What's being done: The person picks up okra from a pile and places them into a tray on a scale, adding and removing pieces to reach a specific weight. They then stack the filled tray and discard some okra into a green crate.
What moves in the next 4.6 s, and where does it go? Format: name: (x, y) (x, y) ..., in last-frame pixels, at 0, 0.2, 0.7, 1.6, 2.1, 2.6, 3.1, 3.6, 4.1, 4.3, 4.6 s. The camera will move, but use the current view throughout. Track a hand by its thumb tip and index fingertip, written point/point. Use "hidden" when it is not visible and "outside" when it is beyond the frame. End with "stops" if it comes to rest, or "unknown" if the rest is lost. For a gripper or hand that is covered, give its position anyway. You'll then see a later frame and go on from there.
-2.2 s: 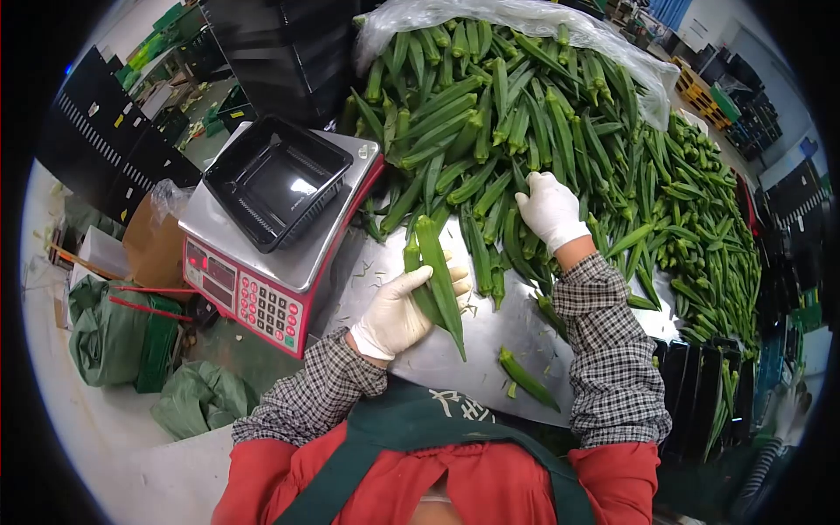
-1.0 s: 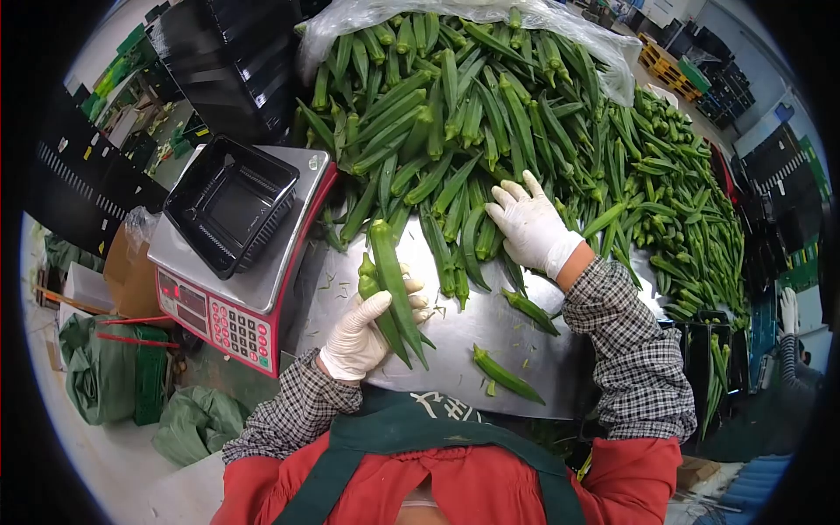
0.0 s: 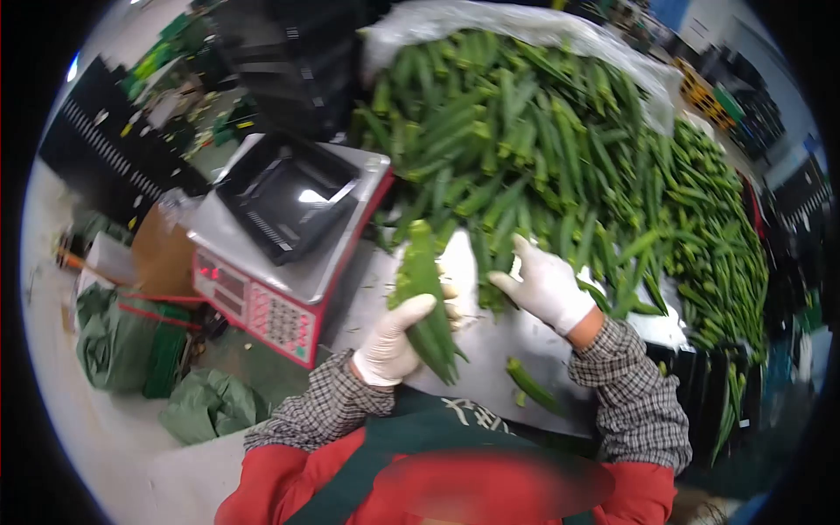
bunch of okra pods: (425, 299) (308, 245) (265, 190) (275, 191) stops
bunch of okra pods: hidden hidden hidden hidden hidden (419, 303) (414, 298) (421, 296) (424, 317) (446, 316) (423, 318)
left hand: (426, 300)/(437, 270) (289, 254)/(313, 198) (236, 155)/(247, 153) (427, 315)/(431, 285) (436, 327)/(443, 303) (423, 295)/(444, 290) (413, 293)/(436, 281) (423, 306)/(443, 281) (433, 311)/(447, 287) (447, 307)/(463, 290) (413, 317)/(443, 287)
right hand: (496, 276)/(517, 237) (520, 258)/(523, 225) (290, 186)/(286, 175) (502, 247)/(506, 208) (508, 232)/(496, 222) (472, 264)/(468, 251) (440, 290)/(428, 272) (434, 297)/(431, 266) (573, 257)/(575, 238) (506, 314)/(502, 290) (530, 244)/(534, 233)

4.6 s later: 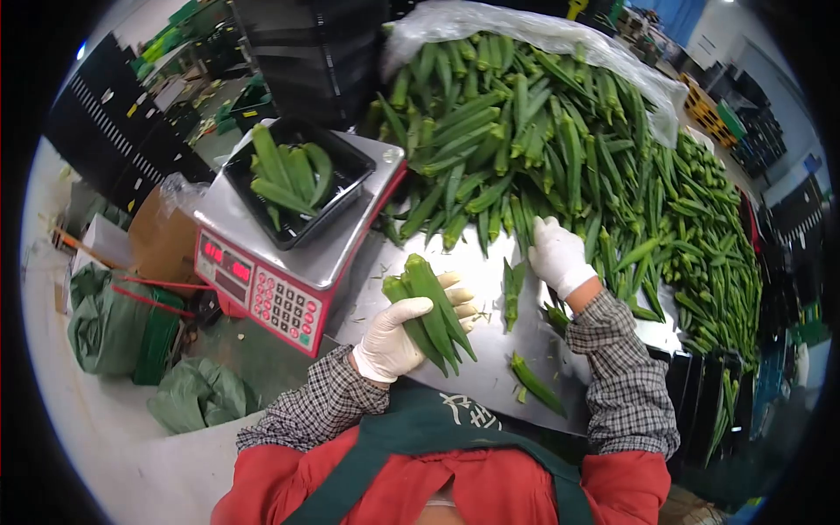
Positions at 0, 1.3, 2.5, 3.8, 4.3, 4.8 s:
black plastic tray: (298, 181) (298, 181) (298, 181) (645, 402) (646, 402) (656, 404)
black tray filled with okra: hidden hidden hidden (728, 427) (728, 427) (699, 407)
bunch of okra pods: (429, 311) (280, 179) (280, 179) (648, 402) (645, 397) (653, 400)
left hand: (426, 305)/(455, 278) (203, 126)/(203, 109) (188, 147)/(186, 134) (654, 347)/(652, 330) (620, 393)/(598, 399) (638, 408)/(625, 406)
right hand: (536, 244)/(541, 234) (300, 157)/(315, 128) (501, 239)/(501, 215) (650, 462)/(643, 450) (743, 467)/(758, 456) (737, 402)/(751, 404)

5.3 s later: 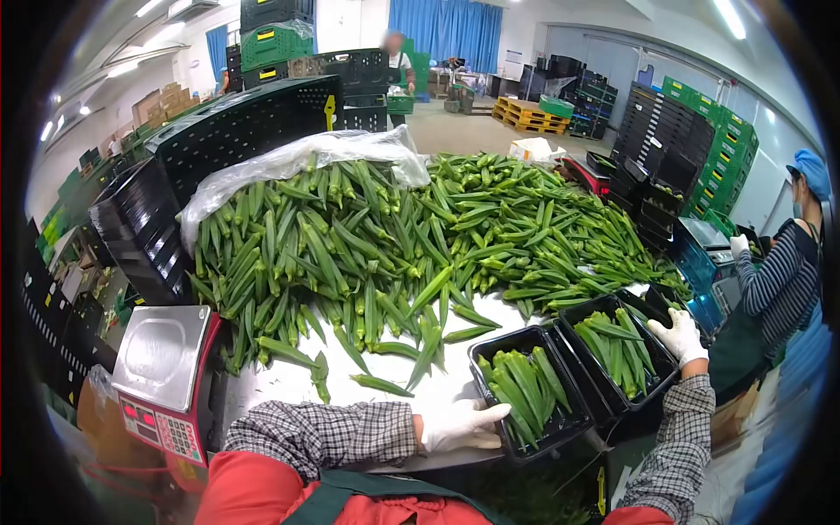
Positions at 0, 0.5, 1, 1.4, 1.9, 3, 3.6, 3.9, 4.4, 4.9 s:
black plastic tray: (530, 391) (572, 375) (569, 377) stops
black plastic tray: hidden hidden hidden hidden hidden (125, 173) (147, 335) (147, 350) stops
black tray filled with okra: (617, 352) (646, 335) stops
bunch of okra pods: (524, 391) (566, 374) stops
curved okra pod: (380, 443) (380, 443) (380, 443) (380, 443) (380, 443) (380, 443) (380, 443) (377, 440) (314, 426) (324, 438)
left hand: (506, 404)/(512, 410) (553, 385)/(550, 398) (546, 385)/(538, 395) (521, 394)/(510, 394) (367, 316)/(360, 270) (123, 179)/(119, 174) (148, 359)/(137, 345) (245, 411)/(235, 391) (302, 413)/(314, 412) (317, 418)/(330, 409)
right hand: (650, 325)/(672, 310) (677, 312)/(691, 310) (696, 308)/(704, 310) (709, 299)/(710, 291) (444, 440)/(457, 417) (442, 436)/(454, 417) (443, 434)/(450, 415) (400, 454)/(399, 437) (391, 381)/(415, 350) (366, 411)/(365, 395)

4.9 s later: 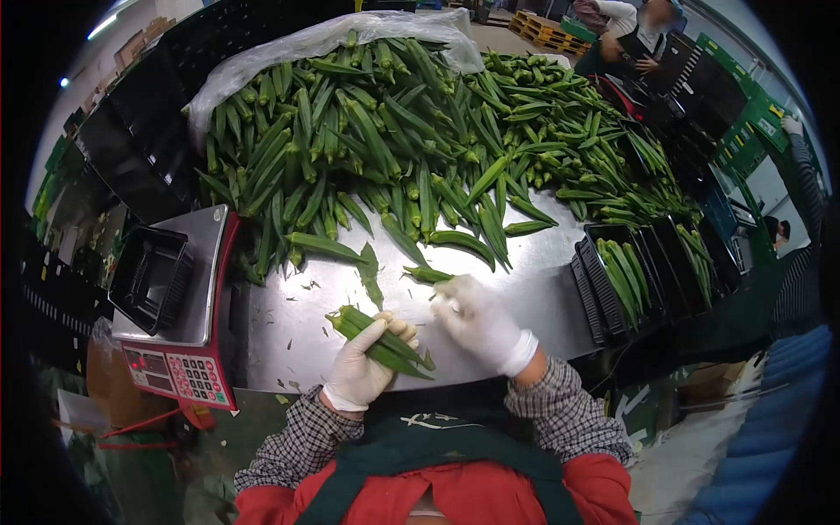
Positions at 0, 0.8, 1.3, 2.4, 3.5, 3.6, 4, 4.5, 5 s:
bunch of okra pods: (381, 341) (376, 342) (369, 335) (373, 340) (357, 340) (355, 340) (334, 341) (297, 313) (110, 262)
left hand: (375, 325)/(388, 314) (366, 329)/(384, 306) (365, 329)/(380, 302) (364, 323)/(381, 309) (346, 333)/(365, 308) (340, 330)/(360, 306) (318, 335)/(335, 311) (278, 310)/(290, 286) (87, 246)/(99, 231)
right hand: (437, 312)/(436, 293) (465, 260)/(469, 253) (451, 271)/(458, 249) (416, 357)/(405, 327) (514, 219)/(528, 207) (509, 222)/(519, 212) (336, 252)/(338, 233) (306, 337)/(287, 290) (300, 331)/(274, 278)

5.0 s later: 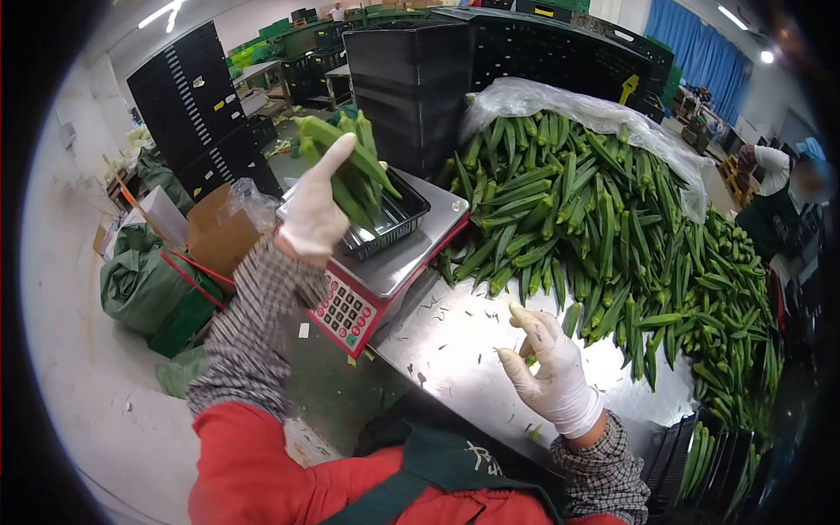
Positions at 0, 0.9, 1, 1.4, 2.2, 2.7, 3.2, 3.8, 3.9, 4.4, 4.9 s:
bunch of okra pods: (349, 168) (370, 202) stops
large okra pod: hidden hidden hidden hidden hidden hidden (537, 304) (475, 349) (462, 341) (483, 349) (467, 358)
left hand: (344, 140)/(362, 138) (464, 377)/(474, 354) (466, 373)/(475, 352) (465, 368)/(472, 350) (462, 367)/(467, 355) (464, 368)/(470, 357) (467, 363)/(478, 355) (494, 338)/(512, 345) (473, 327)/(494, 335) (477, 327)/(506, 340) (482, 350)/(496, 344)
right hand: (502, 358)/(516, 308) (483, 222)/(495, 203) (485, 239)/(501, 220) (488, 262)/(510, 243) (491, 269)/(497, 248) (539, 336)/(539, 327) (572, 340)/(578, 328) (572, 387)/(578, 370) (603, 390)/(611, 373) (598, 387)/(597, 373) (568, 366)/(580, 351)

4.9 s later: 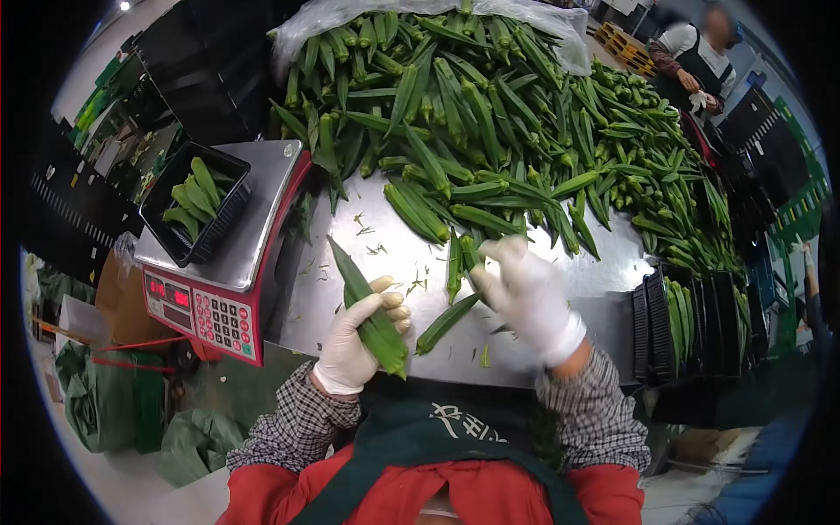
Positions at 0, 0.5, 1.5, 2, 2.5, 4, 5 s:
large okra pod: (367, 310) (414, 347) (190, 221) (162, 210) stops
slender okra pod: hidden hidden hidden (174, 211) (185, 201) (344, 351) (317, 320)
slender okra pod: hidden hidden (505, 274) (490, 283) (497, 280) (508, 229) (171, 205)
left hand: (374, 297)/(389, 282) (421, 314)/(450, 307) (162, 227)/(193, 182) (110, 185)/(118, 162) (190, 223)/(197, 186) (380, 343)/(379, 325) (388, 373)/(382, 329)
right hand: (482, 275)/(488, 252) (468, 317)/(446, 300) (512, 297)/(506, 273) (508, 297)/(502, 280) (509, 307)/(503, 287) (530, 262)/(537, 264) (246, 148)/(258, 141)

